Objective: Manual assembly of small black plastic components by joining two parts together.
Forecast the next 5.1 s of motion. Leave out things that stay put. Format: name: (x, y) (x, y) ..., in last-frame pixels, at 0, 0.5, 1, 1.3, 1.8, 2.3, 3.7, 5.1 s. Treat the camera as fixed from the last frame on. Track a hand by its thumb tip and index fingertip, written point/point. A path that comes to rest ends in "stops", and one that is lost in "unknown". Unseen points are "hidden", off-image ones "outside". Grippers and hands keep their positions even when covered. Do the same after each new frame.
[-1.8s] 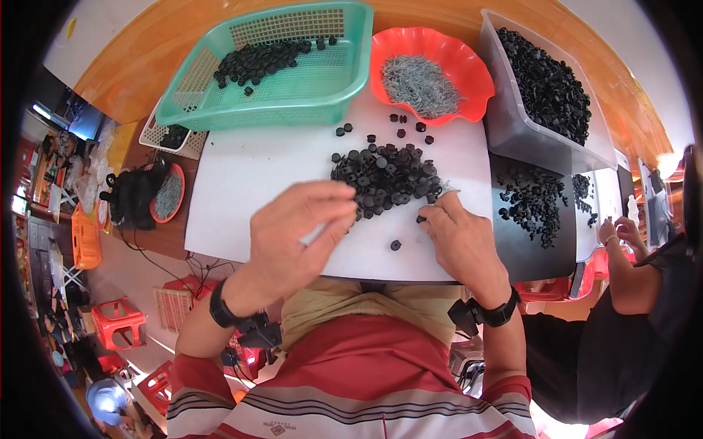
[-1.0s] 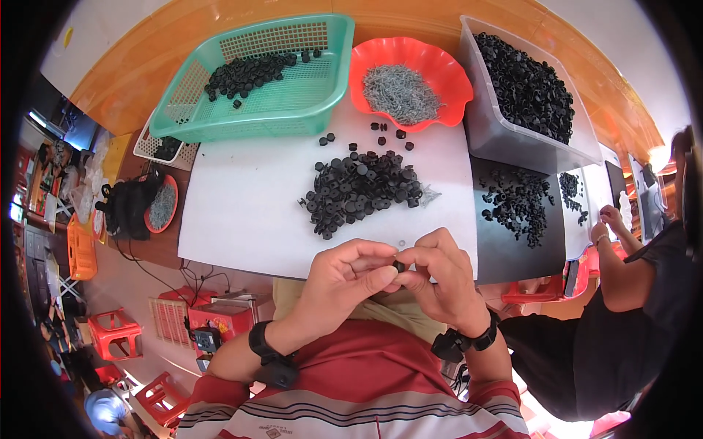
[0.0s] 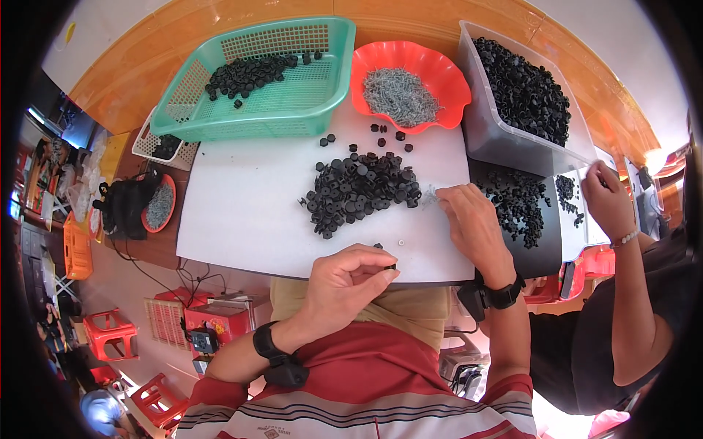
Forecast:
black plastic cap: (392, 266) (391, 260) (402, 255) (403, 259) (408, 262) (413, 266) (454, 258) (445, 256)
small grey pin: hidden hidden (422, 252) (411, 260) (410, 264) (417, 258) (446, 255) (433, 255)
left hand: (387, 275)/(394, 262) (389, 268)/(396, 255) (401, 264)/(398, 235) (402, 268)/(399, 240) (400, 271)/(407, 255) (411, 275)/(415, 254) (423, 243)/(424, 226) (410, 260)/(407, 232)
right hand: (450, 208)/(442, 195) (408, 206)/(406, 202) (430, 248)/(438, 240) (420, 261)/(429, 248) (419, 265)/(427, 257) (422, 272)/(422, 262) (447, 263)/(458, 250) (440, 264)/(446, 247)

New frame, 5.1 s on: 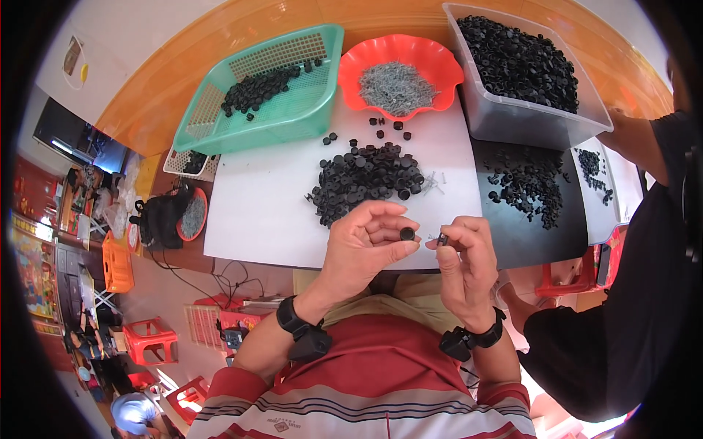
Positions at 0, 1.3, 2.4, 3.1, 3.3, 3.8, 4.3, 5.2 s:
black plastic cap: (443, 239) (414, 245) (410, 247) (410, 250) (412, 251) (412, 259) (409, 261) hidden
black plastic cap: (406, 234) (402, 242) (403, 242) (405, 245) (407, 246) (409, 254) (405, 254) hidden
left hand: (409, 245)/(404, 217) (388, 242)/(402, 227) (392, 246)/(402, 232) (396, 249)/(405, 235) (399, 251)/(406, 237) (402, 261)/(409, 247) (397, 259)/(405, 247) (386, 266)/(382, 248)
right hand: (438, 247)/(443, 230) (413, 250)/(417, 233) (408, 255)/(411, 235) (407, 256)/(411, 238) (408, 256)/(412, 239) (410, 262)/(417, 249) (404, 267)/(413, 254) (394, 274)/(384, 247)

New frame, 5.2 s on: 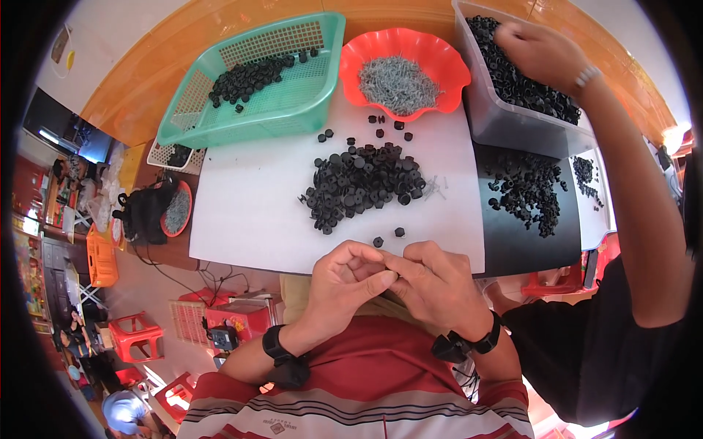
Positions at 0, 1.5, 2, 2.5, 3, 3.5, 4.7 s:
black plastic cap: (378, 241) (378, 241) (378, 241) (378, 241) (378, 241) (380, 241) (391, 259)
small grey pin: hidden hidden (455, 187) (447, 210) (439, 221) (427, 238) (400, 254)
left hand: (386, 275)/(382, 255) (301, 189)/(295, 177) (290, 159)/(285, 144) (306, 205)/(307, 192) (312, 225)/(314, 214) (375, 251)/(377, 240) (391, 268)/(386, 247)
right hand: (394, 282)/(386, 257) (455, 186)/(456, 184) (465, 187)/(465, 185) (459, 211)/(457, 209) (449, 223)/(447, 219) (434, 238)/(433, 232) (407, 263)/(405, 253)

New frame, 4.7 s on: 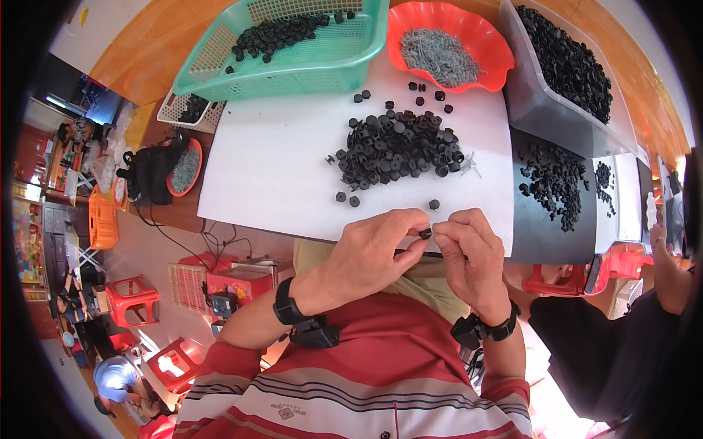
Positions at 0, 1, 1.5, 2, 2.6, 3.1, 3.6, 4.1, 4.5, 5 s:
black plastic cap: (425, 233) (439, 237) (441, 228) (449, 229) (481, 223) (485, 225) (474, 223) (467, 225) (455, 226) (448, 228)
small grey pin: (433, 228) (439, 228) hidden hidden (474, 216) (478, 217) (467, 216) (459, 218) (449, 222) hidden
black plastic cap: hidden hidden hidden hidden (425, 167) (431, 173) (423, 199) (433, 210) (435, 214) (439, 221)
left hand: (421, 243)/(423, 219) (431, 243)/(437, 224) (431, 232)/(436, 215) (436, 229)/(440, 215) (431, 186)/(441, 173) (424, 188)/(430, 182) (422, 209)/(427, 188) (421, 204)/(432, 197) (418, 210)/(433, 198) (422, 219)/(435, 206)
right hand: (437, 238)/(438, 228) (441, 247)/(443, 227) (435, 242)/(446, 220) (438, 237)/(455, 219) (468, 230)/(490, 215) (471, 233)/(492, 218) (463, 232)/(481, 216) (455, 235)/(473, 216) (446, 236)/(463, 219) (441, 237)/(453, 216)

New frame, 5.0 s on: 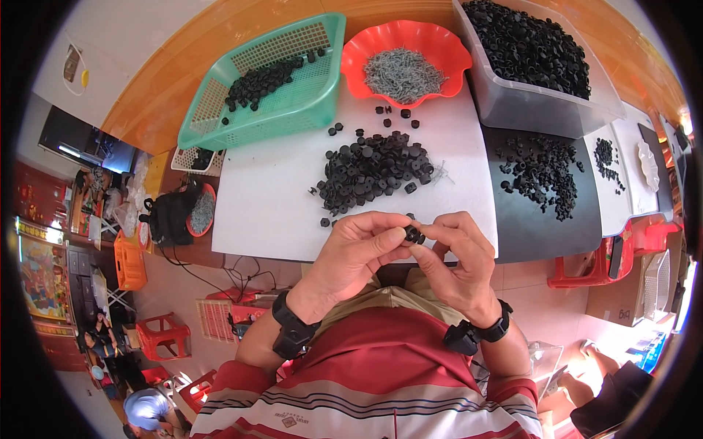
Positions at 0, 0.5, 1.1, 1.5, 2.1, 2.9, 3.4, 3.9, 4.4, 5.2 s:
black plastic cap: (420, 238) (422, 242) (422, 242) (423, 242) (425, 240) (428, 253) (384, 232) (264, 45) hidden hidden
black plastic cap: (411, 233) (412, 237) (417, 239) (419, 239) (421, 238) (426, 252) (381, 231) (263, 45) hidden hidden
black plastic cap: (410, 216) (410, 216) (410, 216) (410, 216) (410, 216) (410, 216) (410, 216) (413, 217) (408, 248) (395, 242)
left hand: (393, 233)/(406, 219) (397, 240)/(408, 226) (402, 242)/(414, 228) (404, 242)/(416, 228) (411, 242)/(422, 229) (417, 255)/(426, 243) (377, 243)/(376, 231) (269, 53)/(264, 42) (397, 248)/(408, 231) (402, 250)/(410, 237)
right hand: (415, 247)/(420, 226) (417, 250)/(421, 229) (419, 252)/(426, 233) (418, 252)/(428, 235) (420, 250)/(430, 231) (420, 256)/(429, 245) (422, 239)/(425, 219) (417, 227)/(423, 217) (405, 258)/(413, 238) (461, 186)/(459, 174)

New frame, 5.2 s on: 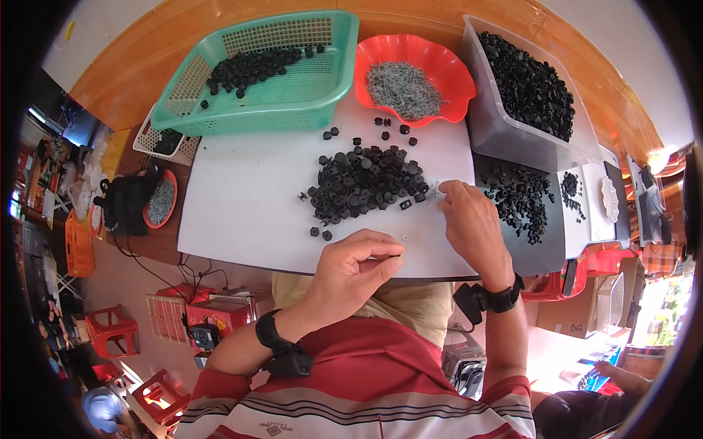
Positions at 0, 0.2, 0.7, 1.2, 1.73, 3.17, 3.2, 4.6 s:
black plastic cap: (392, 257) (396, 253) (409, 260) (411, 263) (414, 269) (437, 249) (438, 248) (465, 242)
small grey pin: hidden (436, 196) hidden hidden hidden hidden hidden (447, 239)
left hand: (395, 264)/(404, 252) (399, 262)/(402, 246) (409, 270)/(401, 237) (411, 274)/(404, 242) (415, 282)/(410, 253) (417, 247)/(425, 236) (419, 247)/(426, 235) (405, 233)/(411, 218)
right hand: (447, 205)/(448, 194) (449, 223)/(443, 209) (417, 258)/(412, 250) (419, 265)/(413, 255) (423, 272)/(414, 259) (424, 253)/(436, 238) (425, 252)/(437, 237) (451, 247)/(459, 233)

